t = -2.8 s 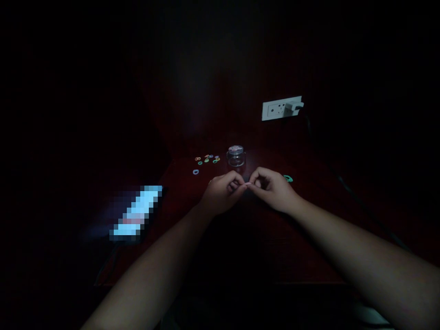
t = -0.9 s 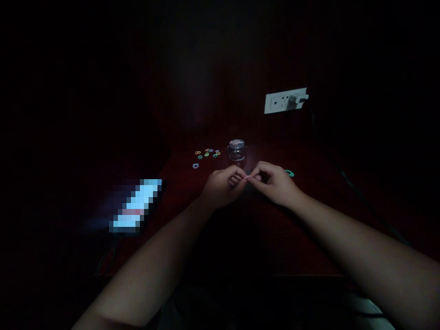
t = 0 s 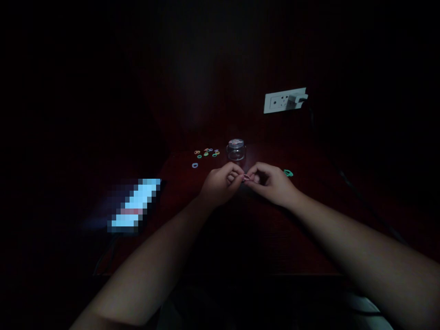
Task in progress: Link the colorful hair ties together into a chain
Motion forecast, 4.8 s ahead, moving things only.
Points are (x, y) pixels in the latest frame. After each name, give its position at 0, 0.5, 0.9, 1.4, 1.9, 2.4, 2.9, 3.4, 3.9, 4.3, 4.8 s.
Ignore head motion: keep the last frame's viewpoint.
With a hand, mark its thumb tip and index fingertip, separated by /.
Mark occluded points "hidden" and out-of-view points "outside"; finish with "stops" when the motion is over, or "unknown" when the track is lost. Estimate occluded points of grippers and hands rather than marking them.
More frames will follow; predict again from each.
right hand: (245, 183)/(248, 181) (249, 179)/(250, 181) (249, 177)/(249, 179) (250, 177)/(251, 179) (248, 180)/(249, 182) (251, 177)/(249, 180) (250, 175)/(250, 179) (250, 174)/(251, 179) (248, 177)/(248, 178) (247, 181)/(247, 182) (250, 177)/(251, 180)

